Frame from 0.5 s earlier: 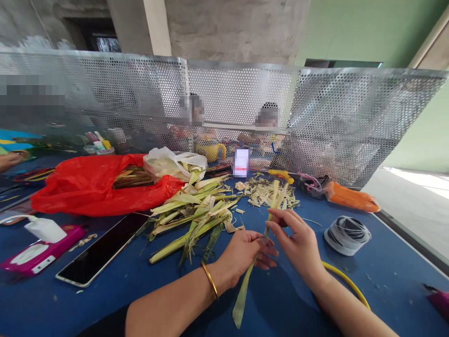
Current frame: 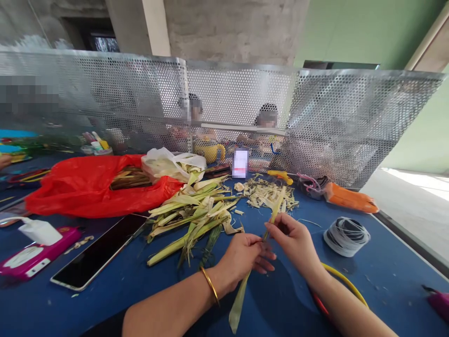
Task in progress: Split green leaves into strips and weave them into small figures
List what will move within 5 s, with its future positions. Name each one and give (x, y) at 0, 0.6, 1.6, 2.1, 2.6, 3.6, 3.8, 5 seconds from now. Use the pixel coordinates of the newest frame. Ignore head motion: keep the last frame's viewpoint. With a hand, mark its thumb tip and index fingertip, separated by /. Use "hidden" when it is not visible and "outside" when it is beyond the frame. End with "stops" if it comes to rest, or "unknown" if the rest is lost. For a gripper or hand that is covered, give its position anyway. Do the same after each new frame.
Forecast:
pale green split leaf strip: (263, 241) (254, 226) (261, 232) (263, 236) (262, 241) (256, 239) (243, 226) (253, 228)
left hand: (270, 243)/(273, 249) (260, 223)/(267, 226) (266, 230)/(267, 237) (268, 240)/(270, 248) (267, 238)/(275, 253) (264, 234)/(270, 250) (245, 218)/(257, 224) (254, 220)/(263, 224)
right hand: (267, 221)/(271, 228) (279, 217)/(278, 224) (275, 217)/(275, 211) (270, 221)/(271, 230) (267, 229)/(260, 233) (265, 238)/(264, 244) (256, 255)/(250, 256) (266, 228)/(265, 231)

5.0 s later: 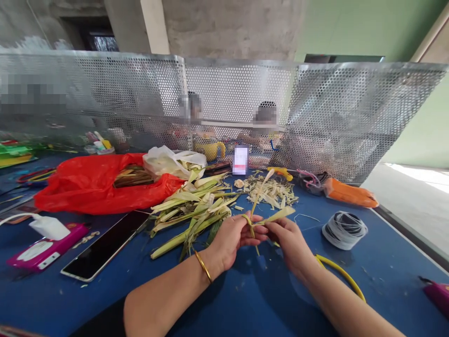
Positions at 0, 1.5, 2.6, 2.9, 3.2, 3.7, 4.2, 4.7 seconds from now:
pale green split leaf strip: (251, 222) (259, 231) (249, 219) (253, 222) (257, 225) (260, 228) (260, 236) (270, 253)
left hand: (252, 214)/(261, 218) (268, 230)/(260, 240) (259, 222)/(257, 229) (264, 225)/(261, 235) (263, 229)/(266, 236) (262, 232)/(264, 241) (257, 236)/(260, 247) (266, 256)/(263, 267)
right hand: (264, 222)/(263, 226) (264, 223)/(272, 236) (264, 228)/(258, 230) (275, 212)/(272, 229) (263, 227)/(274, 248) (263, 231)/(277, 249) (261, 231)/(260, 223) (265, 222)/(269, 234)

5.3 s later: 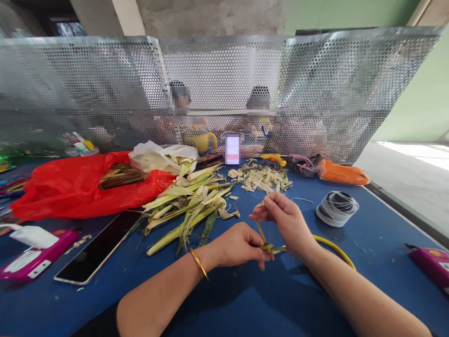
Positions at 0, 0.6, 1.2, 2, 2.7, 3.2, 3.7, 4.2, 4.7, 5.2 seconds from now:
pale green split leaf strip: (268, 248) (252, 215) (242, 208) (247, 212) (245, 207) (256, 223) (260, 228) (264, 241) (250, 203) (249, 205)
left hand: (274, 259)/(270, 270) (260, 218)/(264, 230) (253, 208)/(254, 214) (251, 208)/(255, 210) (249, 202)/(248, 212) (261, 215)/(264, 229) (264, 213)/(271, 237) (275, 240)/(272, 256) (254, 204)/(257, 201) (255, 207)/(255, 202)
right hand: (264, 197)/(265, 207) (261, 207)/(257, 206) (249, 231)/(241, 231) (244, 253)/(238, 253) (258, 212)/(261, 222) (258, 204)/(262, 217) (267, 198)/(272, 212) (254, 215)/(262, 224) (259, 211)/(264, 223) (252, 221)/(257, 234)

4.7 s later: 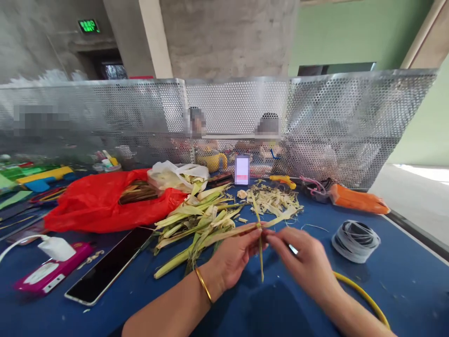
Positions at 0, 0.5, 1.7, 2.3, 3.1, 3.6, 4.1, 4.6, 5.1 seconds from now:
pale green split leaf strip: (260, 227) (258, 229) (258, 230) (260, 239) (261, 249) (267, 265) (269, 266) (252, 234) (255, 238)
left hand: (264, 229)/(267, 226) (265, 232)/(265, 227) (258, 228)/(263, 230) (264, 231)/(264, 240) (271, 251)/(269, 257) (278, 276)/(279, 286) (281, 264)/(278, 281) (259, 228)/(254, 234) (264, 232)/(264, 239)
right hand: (269, 238)/(274, 251) (261, 248)/(267, 263) (268, 234)/(268, 233) (258, 250)/(263, 267) (264, 233)/(275, 251) (261, 246)/(265, 257) (266, 230)/(268, 247) (290, 228)/(287, 231) (262, 241)/(264, 255)

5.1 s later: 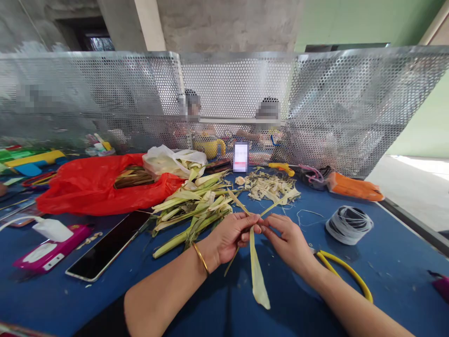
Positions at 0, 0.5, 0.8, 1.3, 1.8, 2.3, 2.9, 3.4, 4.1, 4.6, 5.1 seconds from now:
pale green split leaf strip: (253, 222) (254, 224) (254, 220) (266, 249) (264, 251) (252, 223) (256, 220) stops
left hand: (262, 217)/(262, 223) (262, 216)/(262, 223) (256, 213)/(259, 218) (277, 241)/(276, 258) (278, 244)/(271, 260) (254, 222)/(261, 222) (265, 229)/(262, 226) (266, 228)/(267, 225) (263, 229)/(261, 225) (269, 231)/(264, 230) (258, 224)/(253, 220)
right hand: (259, 225)/(261, 238) (260, 226)/(261, 236) (257, 229)/(269, 249) (262, 225)/(260, 225) (271, 214)/(276, 224) (262, 235)/(261, 240) (246, 254)/(242, 255) (263, 218)/(270, 230) (263, 225)/(259, 227) (266, 223)/(267, 233) (278, 231)/(267, 233)

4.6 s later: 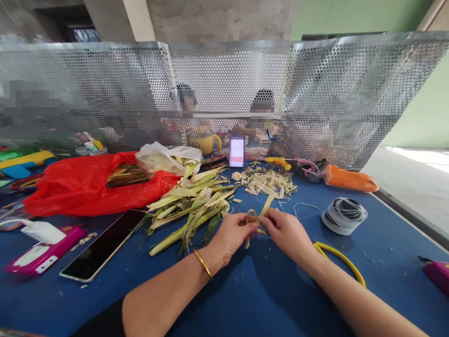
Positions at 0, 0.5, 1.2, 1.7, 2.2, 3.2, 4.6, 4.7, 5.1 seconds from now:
pale green split leaf strip: (255, 219) (253, 217) (253, 213) (258, 221) (262, 231) (265, 240) (249, 218) (248, 217) (245, 218)
left hand: (265, 225)/(261, 224) (255, 219)/(250, 215) (255, 218)/(252, 217) (256, 225)/(257, 227) (262, 238)/(265, 239) (275, 247)/(272, 253) (261, 215)/(254, 222) (261, 215)/(253, 221) (257, 216)/(254, 223)
right hand: (263, 217)/(264, 226) (274, 224)/(264, 227) (260, 219)/(269, 237) (259, 220)/(268, 236) (256, 218)/(265, 227) (269, 202)/(272, 211) (248, 240)/(248, 249) (246, 246)/(248, 255) (244, 258)/(246, 272)

